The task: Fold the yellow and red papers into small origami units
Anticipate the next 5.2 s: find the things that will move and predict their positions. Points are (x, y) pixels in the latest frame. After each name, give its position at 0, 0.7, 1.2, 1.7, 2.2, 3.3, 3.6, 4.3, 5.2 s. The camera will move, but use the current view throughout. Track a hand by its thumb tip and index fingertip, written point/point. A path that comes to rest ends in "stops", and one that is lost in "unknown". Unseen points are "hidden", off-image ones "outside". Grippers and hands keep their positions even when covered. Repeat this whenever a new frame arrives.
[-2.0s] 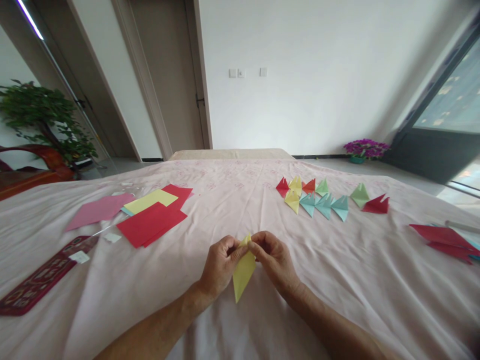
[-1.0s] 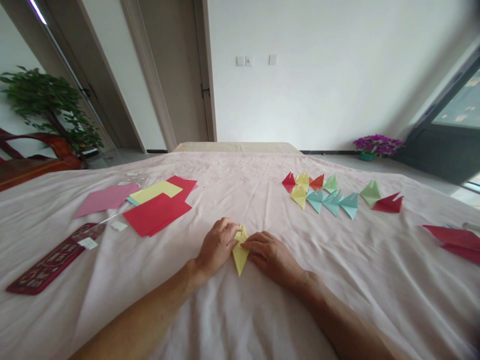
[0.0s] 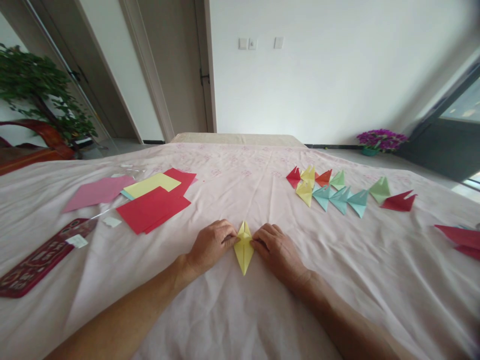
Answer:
yellow folded origami unit: (244, 247) (243, 248) (246, 253) (248, 256) (247, 255) (263, 235) (253, 251) (247, 241) (247, 241)
left hand: (240, 238)/(236, 241) (238, 237)/(234, 238) (241, 240)/(252, 233) (247, 251)/(255, 231) (245, 242)/(257, 235) (252, 229)/(245, 223) (244, 238)/(242, 245) (240, 248)/(236, 253) (239, 245)/(245, 242)
right hand: (253, 241)/(254, 245) (252, 238)/(255, 242) (251, 239)/(254, 241) (253, 252)/(251, 255) (258, 248)/(250, 248) (265, 235)/(261, 237) (257, 248)/(255, 250) (256, 248)/(257, 252) (257, 246)/(257, 241)

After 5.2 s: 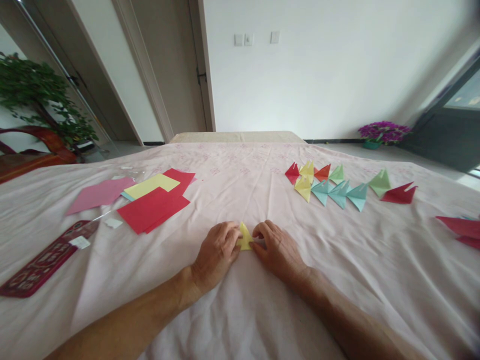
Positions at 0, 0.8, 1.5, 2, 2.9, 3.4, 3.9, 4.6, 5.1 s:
yellow folded origami unit: (245, 238) (245, 244) (247, 255) (248, 255) (249, 259) (253, 230) (256, 219) (256, 223) (256, 224)
left hand: (237, 242)/(243, 238) (242, 251)/(252, 233) (234, 246)/(234, 234) (248, 269)/(248, 233) (240, 258)/(239, 248) (242, 224)/(242, 225) (250, 216)/(251, 216) (247, 215)/(249, 214) (250, 212)/(253, 213)
right hand: (256, 242)/(255, 237) (255, 243)/(255, 243) (270, 241)/(261, 233) (252, 264)/(245, 234) (279, 249)/(259, 237) (281, 239)/(267, 226) (270, 219)/(261, 198) (257, 212)/(256, 209) (257, 209)/(257, 211)

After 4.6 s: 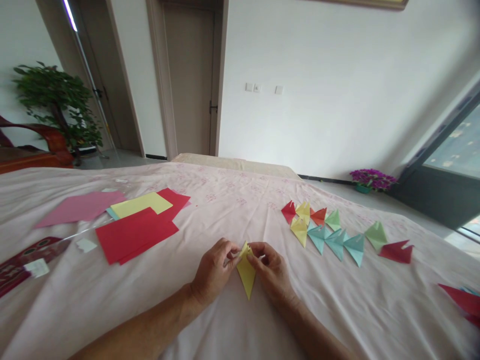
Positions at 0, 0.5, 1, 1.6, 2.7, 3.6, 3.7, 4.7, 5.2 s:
yellow folded origami unit: (247, 270) (246, 270) (247, 271) (246, 272) (245, 273) (251, 274) (250, 274) (254, 276) (255, 276)
left hand: (238, 257)/(240, 255) (242, 254)/(244, 256) (242, 253)/(244, 254) (248, 245)/(243, 250) (244, 245)/(242, 250) (245, 245)/(243, 252) (245, 246)/(243, 252) (248, 245)/(240, 250) (248, 248)/(244, 253)

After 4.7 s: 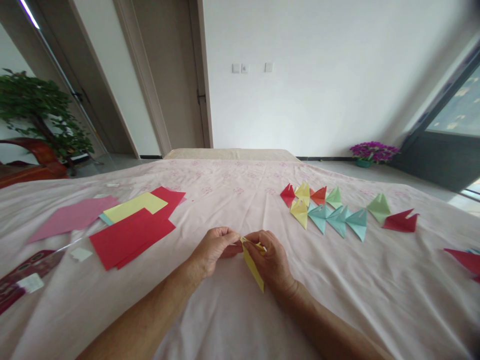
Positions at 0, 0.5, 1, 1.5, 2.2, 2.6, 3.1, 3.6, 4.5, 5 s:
left hand: (244, 235)/(236, 240) (245, 238)/(242, 242) (244, 239)/(243, 243) (244, 239)/(242, 244) (245, 241)/(243, 245) (245, 241)/(247, 241) (244, 240)/(245, 241) (244, 240)/(246, 240) (242, 242)/(243, 246) (243, 245)/(244, 242)

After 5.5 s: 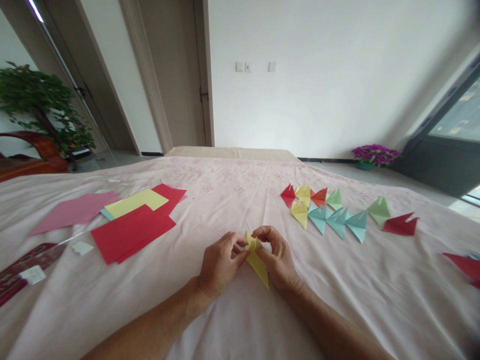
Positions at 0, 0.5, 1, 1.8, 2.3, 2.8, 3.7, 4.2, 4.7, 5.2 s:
yellow folded origami unit: (256, 259) (257, 259) (248, 241) (248, 249) (247, 247) (248, 245) (256, 235) (277, 221) (277, 222) (283, 216)
left hand: (247, 251)/(246, 247) (250, 255)/(248, 250) (242, 242)/(241, 245) (241, 247)/(240, 243) (253, 260)/(245, 228) (250, 273)/(244, 223) (246, 249)/(240, 223) (243, 243)/(242, 228) (274, 217)/(272, 207) (282, 212)/(277, 213)
right hand: (260, 250)/(256, 239) (264, 249)/(260, 239) (261, 253)/(259, 243) (259, 248)/(251, 239) (258, 254)/(251, 245) (256, 252)/(252, 243) (262, 234)/(263, 226) (292, 221)/(293, 214) (302, 241)/(291, 234) (301, 241)/(289, 234)

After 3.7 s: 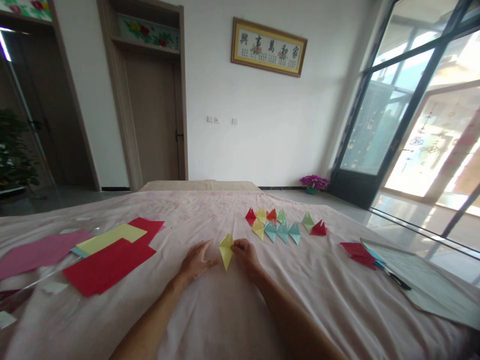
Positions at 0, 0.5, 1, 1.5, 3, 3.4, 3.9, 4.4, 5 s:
yellow folded origami unit: (227, 250) (241, 237) (241, 237) (246, 232) (248, 229) stops
left hand: (218, 260)/(213, 241) (216, 257)/(215, 246) (239, 233)/(237, 226) (245, 229)/(242, 230) (244, 230)/(242, 228) (245, 226)/(237, 218) (245, 234)/(235, 223) (227, 246)/(225, 232) (218, 250)/(218, 238)
right hand: (230, 247)/(231, 242) (251, 234)/(253, 230) (258, 248)/(251, 244) stops

